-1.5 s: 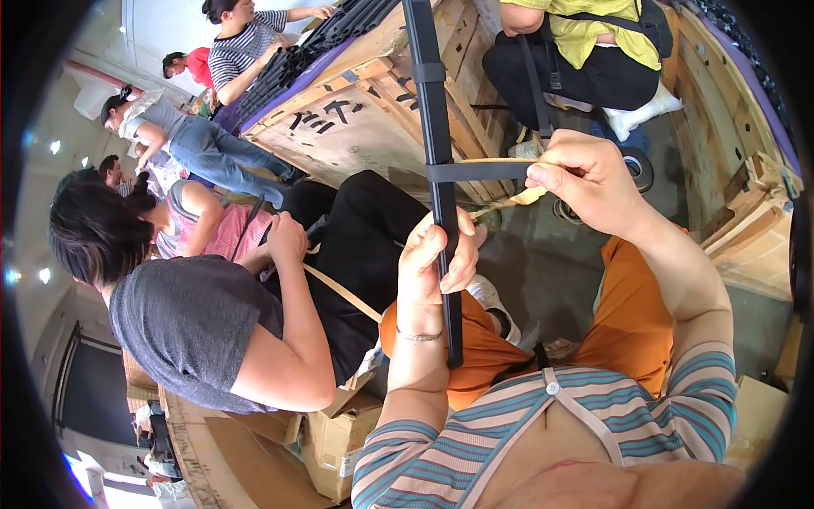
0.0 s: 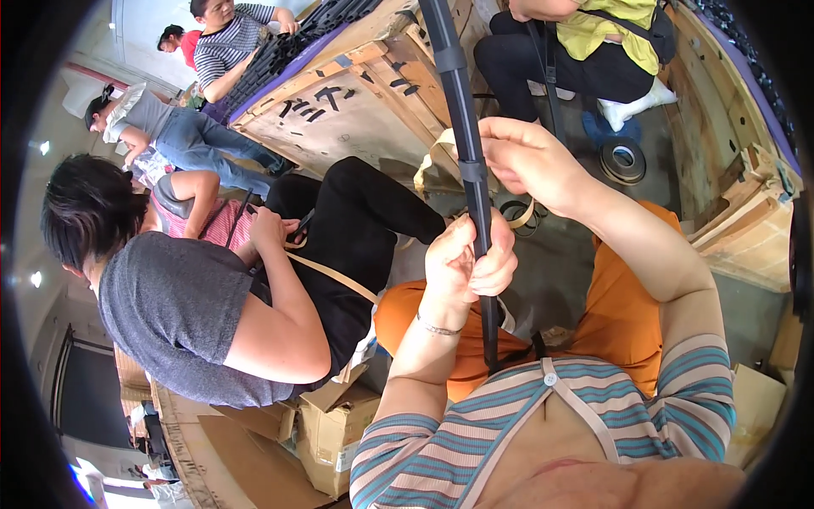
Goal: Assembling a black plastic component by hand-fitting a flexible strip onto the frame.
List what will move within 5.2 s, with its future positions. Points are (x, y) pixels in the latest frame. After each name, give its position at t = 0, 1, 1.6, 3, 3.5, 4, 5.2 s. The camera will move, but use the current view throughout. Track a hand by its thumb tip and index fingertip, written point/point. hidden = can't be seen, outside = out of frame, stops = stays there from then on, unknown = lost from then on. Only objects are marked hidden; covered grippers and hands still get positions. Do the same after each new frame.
long black plastic bar: (463, 121) (466, 124) (483, 119) (456, 109) (469, 107) (481, 106) (477, 106)
black tape roll with yellow backing: (506, 159) (506, 162) (514, 158) (518, 174) (540, 181) (528, 168) (522, 160)
left hand: (454, 217)/(497, 247) (454, 212)/(490, 244) (469, 206)/(498, 240) (464, 215)/(494, 232) unknown
right hand: (477, 148)/(463, 154) (488, 169)/(457, 164) (501, 159)/(466, 155) (521, 165)/(510, 159) (529, 174)/(553, 183) (521, 160)/(531, 175) (499, 163)/(506, 166)

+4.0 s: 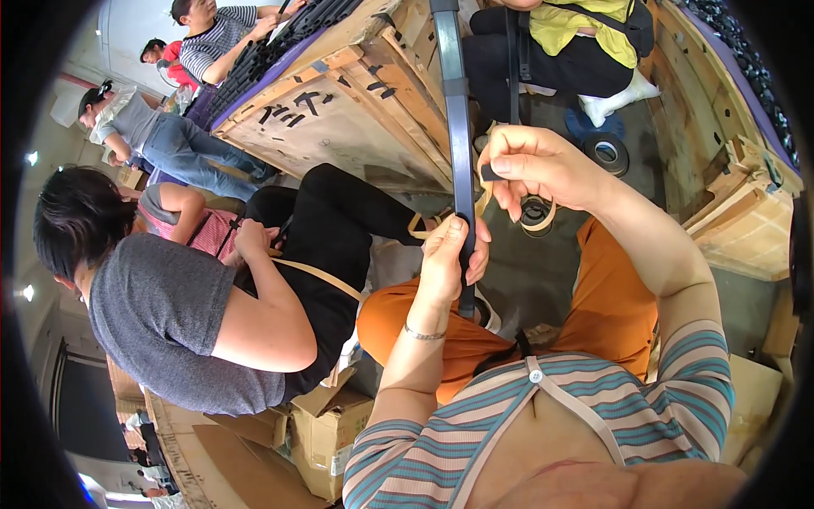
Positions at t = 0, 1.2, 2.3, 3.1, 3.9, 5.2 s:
long black plastic bar: (457, 108) (453, 109) (429, 106) (442, 120) (448, 105) (452, 97)
black tape roll with yellow backing: (504, 171) (498, 162) (487, 159) (491, 159) (487, 163) (499, 164)
right hand: (496, 162)/(507, 177) (475, 165)/(482, 169) (464, 161)/(471, 170) (468, 156)/(480, 170) (467, 163)/(477, 178) (474, 168)/(489, 173)

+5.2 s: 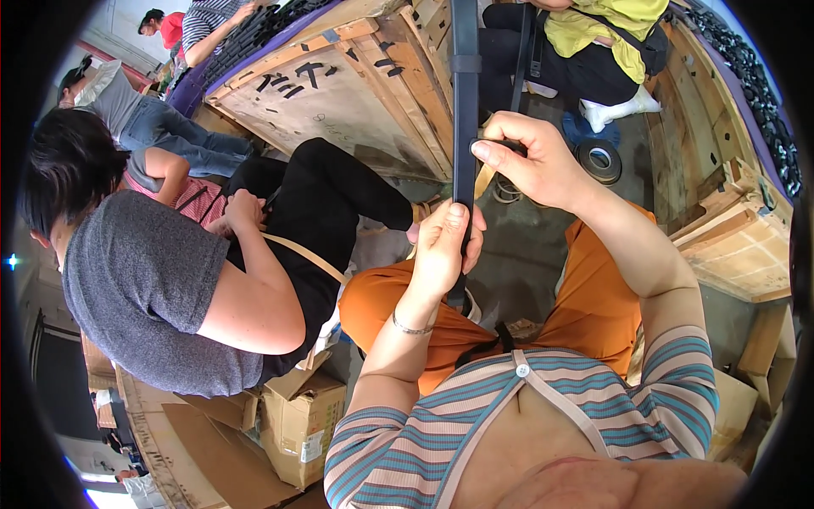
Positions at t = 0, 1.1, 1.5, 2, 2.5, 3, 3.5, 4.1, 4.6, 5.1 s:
long black plastic bar: (466, 79) (495, 73) (461, 71) (441, 61) (449, 61) (411, 72) (410, 82) (440, 87) (446, 92) (449, 92)
black tape roll with yellow backing: (506, 149) (518, 141) (547, 146) (543, 140) (545, 141) (546, 140) (540, 148) (495, 163) (490, 168) (487, 156)
left hand: (455, 202)/(480, 224) (482, 183)/(471, 173) (442, 190)/(460, 194) (430, 179)/(462, 185) (439, 174)/(463, 182) (420, 189)/(447, 205) (408, 202)/(447, 237) (434, 201)/(468, 236) (427, 210)/(452, 265) (427, 204)/(446, 258)
right hand: (481, 150)/(495, 157) (513, 133)/(509, 133) (520, 143)/(522, 154) (517, 139)/(521, 148) (519, 140)/(524, 149) (522, 139)/(529, 150) (513, 147)/(523, 158) (471, 169)/(464, 160) (463, 172)/(447, 179) (460, 169)/(442, 172)

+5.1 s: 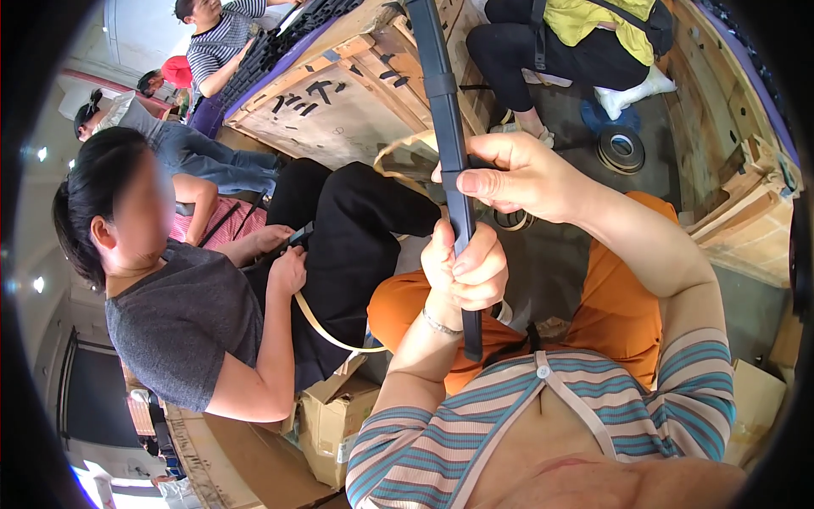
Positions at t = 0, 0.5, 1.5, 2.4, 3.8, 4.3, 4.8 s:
long black plastic bar: (444, 104) (450, 107) (368, 102) (423, 112) (426, 105) (428, 106) (429, 95)
black tape roll with yellow backing: (488, 165) (485, 165) (498, 216) (491, 180) stops
left hand: (433, 219)/(456, 270) (433, 216)/(451, 270) (458, 196)/(451, 195) (421, 201)/(471, 208) (414, 210)/(475, 220) (427, 214)/(476, 221) (448, 207)/(483, 213)
right hand: (461, 183)/(447, 185) (464, 173)/(445, 181) (487, 218)/(497, 229) (464, 182)/(473, 191) (466, 178)/(474, 192) (462, 182)/(472, 190) (464, 179)/(472, 183)

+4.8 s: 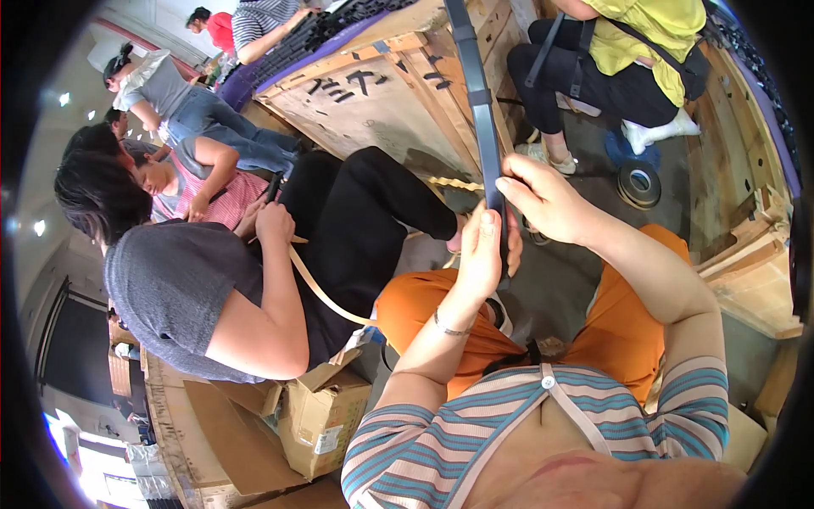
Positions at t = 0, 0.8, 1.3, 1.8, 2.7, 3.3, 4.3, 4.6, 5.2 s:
long black plastic bar: (480, 98) (581, 73) (480, 48) (450, 57) (409, 67) (414, 67) (455, 82) (447, 79) (448, 76)
black tape roll with yellow backing: (521, 191) (555, 163) (503, 116) (496, 133) (517, 153) (527, 151) (501, 171) (503, 167) (514, 162)
left hand: (483, 207)/(512, 220) (530, 195)/(503, 177) (495, 140)/(488, 140) (450, 162)/(461, 167) (417, 183)/(448, 181) (422, 171)/(463, 161) (445, 173)/(483, 216) (453, 167)/(484, 199) (447, 165)/(488, 202)
right hand: (500, 184)/(507, 189) (530, 164)/(529, 161) (495, 109)/(501, 125) (471, 138)/(488, 149) (486, 157)/(509, 168) (500, 152)/(524, 159) (487, 180)/(485, 172) (486, 171)/(498, 176) (495, 161)/(505, 174)

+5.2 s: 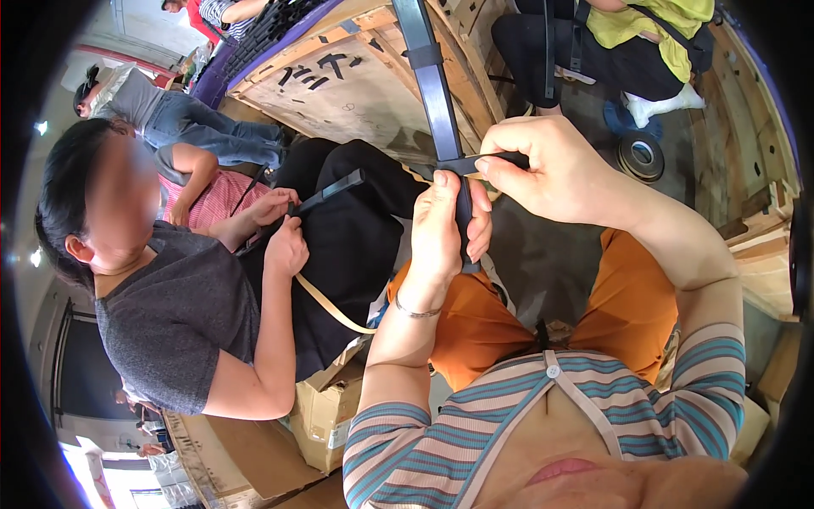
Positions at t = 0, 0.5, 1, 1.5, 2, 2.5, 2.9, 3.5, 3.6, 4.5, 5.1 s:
long black plastic bar: (425, 60) (415, 60) (371, 56) (392, 60) (399, 62) (416, 69) (364, 37) outside outside outside outside
black tape roll with yellow backing: (511, 160) (491, 161) (496, 144) (470, 149) (474, 152) (497, 164) (521, 148) (538, 166) (539, 168) (536, 179) (551, 106)
left hand: (431, 168)/(482, 207) (426, 174)/(476, 213) (398, 184)/(475, 232) (404, 167)/(458, 227) (415, 164)/(463, 232) (438, 189)/(469, 262) (432, 132)/(454, 164) (329, 15)/(336, 29) (317, 11)/(326, 24) outside (530, 123)/(533, 101)
right hand: (488, 162)/(501, 175) (471, 166)/(476, 181) (466, 127)/(466, 142) (437, 173)/(432, 166) (442, 177)/(444, 176) (473, 188)/(466, 183) (502, 161)/(509, 167) (533, 170)/(526, 173) (535, 174)/(528, 175) (534, 184)/(524, 183) (539, 90)/(510, 103)

